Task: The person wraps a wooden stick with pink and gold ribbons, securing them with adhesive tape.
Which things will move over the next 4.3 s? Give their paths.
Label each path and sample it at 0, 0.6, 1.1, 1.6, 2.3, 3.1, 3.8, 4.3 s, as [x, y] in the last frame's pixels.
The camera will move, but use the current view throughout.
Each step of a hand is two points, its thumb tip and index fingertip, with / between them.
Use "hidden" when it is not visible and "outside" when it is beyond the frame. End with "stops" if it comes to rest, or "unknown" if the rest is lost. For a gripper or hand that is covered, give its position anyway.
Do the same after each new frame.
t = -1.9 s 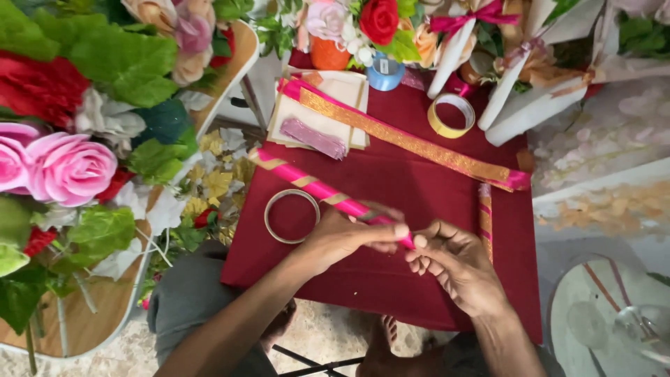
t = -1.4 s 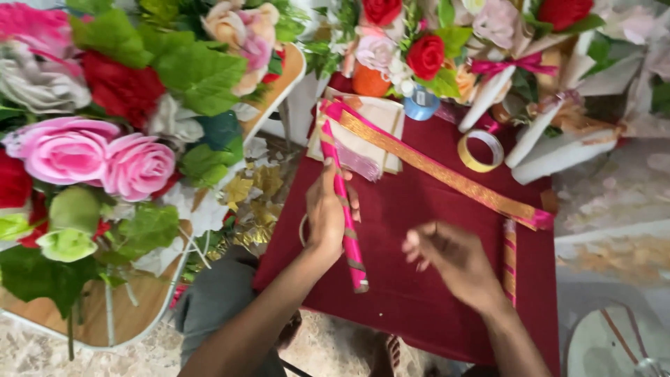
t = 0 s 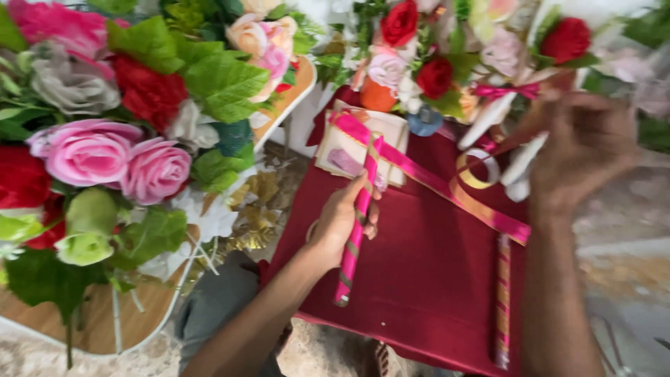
wooden stick wrapped in pink ribbon: [359, 221] [382, 265] [394, 283] [403, 295] [413, 270] [420, 263] [401, 294] [396, 296]
gold glitter ribbon strip: [500, 149] outside [451, 294] [452, 297] [447, 298] [439, 299] [454, 310] [447, 311]
left hand: [362, 172]/[376, 197] [406, 221]/[418, 248] [436, 254]/[444, 257] [447, 274]/[453, 251] [447, 269]/[448, 255] [441, 276]/[439, 262] [431, 273]/[421, 288] [427, 277]/[424, 282]
right hand: [548, 89]/[555, 102] outside [454, 265]/[453, 258] [458, 264]/[458, 261] [450, 265]/[451, 266] [462, 280]/[460, 265] outside outside

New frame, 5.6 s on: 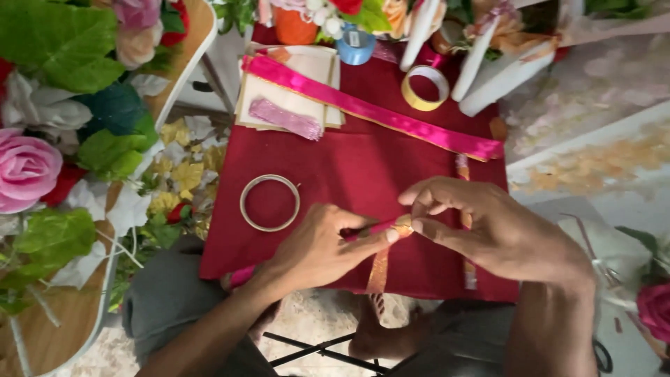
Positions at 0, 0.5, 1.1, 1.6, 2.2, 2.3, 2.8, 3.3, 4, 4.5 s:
wooden stick wrapped in pink ribbon: [330, 245] [320, 248] [317, 251] [312, 247] [331, 248] [332, 252] [336, 253] [339, 256] [341, 260] [352, 245]
gold glitter ribbon strip: [381, 262] [379, 262] [376, 266] [373, 260] [380, 233] [385, 231] [401, 235] [399, 238] [404, 242] [413, 237]
left hand: [394, 242]/[386, 244] [392, 239]/[388, 247] [389, 243]/[384, 237] [387, 235]/[379, 234] [366, 182]/[370, 215] [364, 181]/[370, 214] [360, 174]/[370, 212] [358, 168]/[359, 224] [362, 175]/[358, 229] [370, 186]/[375, 238]
right hand: [420, 235]/[401, 213] [408, 230]/[407, 233] [407, 233]/[397, 214] [396, 228]/[385, 223] [367, 205]/[367, 203] [372, 201]/[372, 201] [376, 202]/[378, 206] [373, 205]/[374, 213] [377, 210]/[376, 204] [389, 204]/[383, 204]

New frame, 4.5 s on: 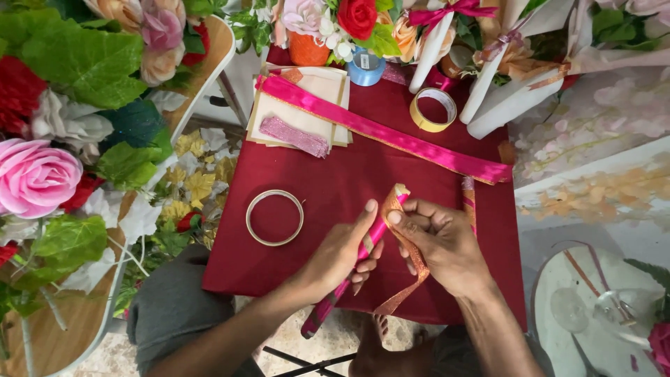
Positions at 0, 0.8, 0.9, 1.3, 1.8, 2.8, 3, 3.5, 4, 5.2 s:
wooden stick wrapped in pink ribbon: [355, 262] [349, 260] [349, 262] [351, 266] [353, 262] [355, 256] [359, 255] [358, 261] [355, 262] [357, 242]
gold glitter ribbon strip: [416, 257] [407, 254] [408, 255] [412, 256] [412, 253] [401, 251] [403, 249] [406, 251] [405, 253] [393, 263]
left hand: [374, 203]/[378, 255] [367, 192]/[363, 247] [367, 191]/[362, 246] [363, 188]/[365, 247] [364, 192]/[365, 244] [379, 207]/[376, 251] [379, 206]/[381, 251] [392, 223]/[393, 236] [395, 227]/[389, 233] [390, 224]/[381, 248]
right hand: [392, 222]/[386, 222] [388, 221]/[385, 226] [389, 220]/[386, 228] [387, 222]/[386, 231] [387, 223]/[384, 232] [391, 215]/[393, 215] [394, 212]/[397, 211] [400, 204]/[400, 214] [403, 205]/[402, 202] [404, 212]/[398, 208]

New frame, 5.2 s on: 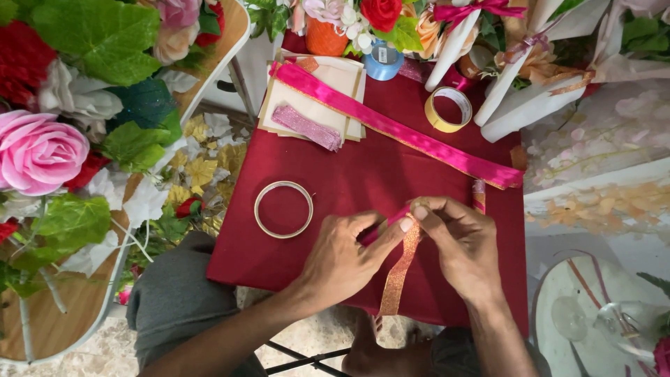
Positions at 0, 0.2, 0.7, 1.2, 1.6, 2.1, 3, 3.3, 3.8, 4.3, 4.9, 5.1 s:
wooden stick wrapped in pink ribbon: [366, 239] [363, 241] [344, 252] [341, 252] [348, 261] [352, 260] [352, 267] [353, 273] [375, 262] [366, 259] [364, 255] [365, 260]
gold glitter ribbon strip: [402, 262] [401, 264] [402, 265] [399, 264] [396, 254] [406, 252] [413, 255] [416, 258] [430, 251] [420, 250] stops
left hand: [402, 223]/[390, 246] [405, 224]/[384, 251] [409, 235]/[376, 245] [408, 234]/[381, 239] [392, 211]/[387, 243] [389, 200]/[383, 237] [374, 193]/[376, 238] [380, 192]/[376, 245] [396, 210]/[397, 262] [392, 205]/[380, 259] [383, 186]/[372, 244] [384, 190]/[372, 249]
right hand: [416, 210]/[409, 206] [414, 211]/[409, 203] [417, 210]/[413, 201] [416, 210]/[410, 203] [403, 226]/[394, 221] [397, 219]/[394, 224] [396, 220]/[394, 224] [398, 225]/[392, 225] [411, 219]/[405, 219] [404, 220]/[399, 216] [403, 222]/[400, 229] [403, 223]/[399, 231]

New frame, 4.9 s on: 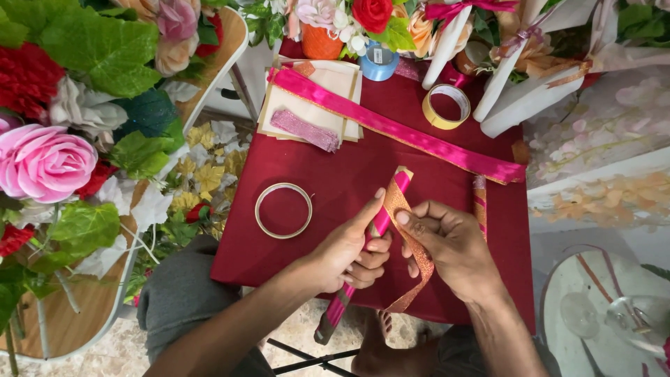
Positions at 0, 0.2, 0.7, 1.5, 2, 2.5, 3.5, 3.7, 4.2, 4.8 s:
wooden stick wrapped in pink ribbon: [362, 254] [364, 260] [364, 265] [374, 250] [372, 249] [374, 252] [373, 243] [373, 243] [376, 248] [383, 237]
left hand: [380, 186]/[371, 244] [380, 190]/[370, 249] [382, 199]/[367, 254] [389, 202]/[382, 254] [386, 190]/[375, 247] [385, 196]/[371, 253] [383, 191]/[376, 246] [383, 190]/[375, 245] [382, 194]/[373, 249] [386, 200]/[390, 256]
right hand: [400, 221]/[398, 228] [400, 221]/[397, 230] [401, 229]/[390, 224] [404, 220]/[395, 215] [404, 219]/[399, 227] [401, 225]/[392, 226] [402, 218]/[396, 223] [403, 217]/[398, 225] [399, 220]/[394, 214] [407, 216]/[397, 221]

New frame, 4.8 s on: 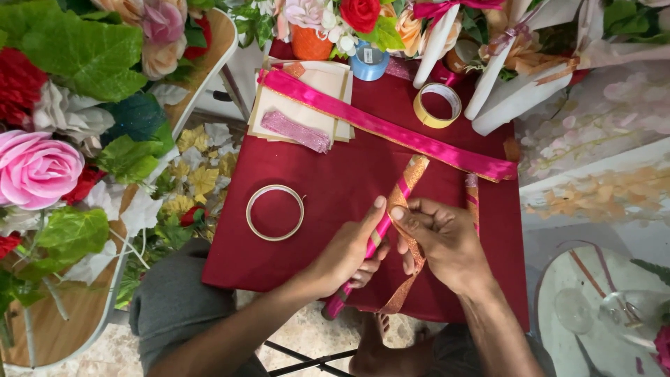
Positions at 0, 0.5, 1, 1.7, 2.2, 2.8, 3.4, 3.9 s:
gold glitter ribbon strip: [408, 237] [401, 231] [401, 231] [403, 231] [396, 224] stops
left hand: [378, 200]/[382, 255] [376, 191]/[369, 247] [376, 188]/[368, 244] [376, 194]/[378, 255] [378, 197]/[375, 252] [374, 191]/[368, 245] [379, 192]/[374, 252] [384, 199]/[378, 255]

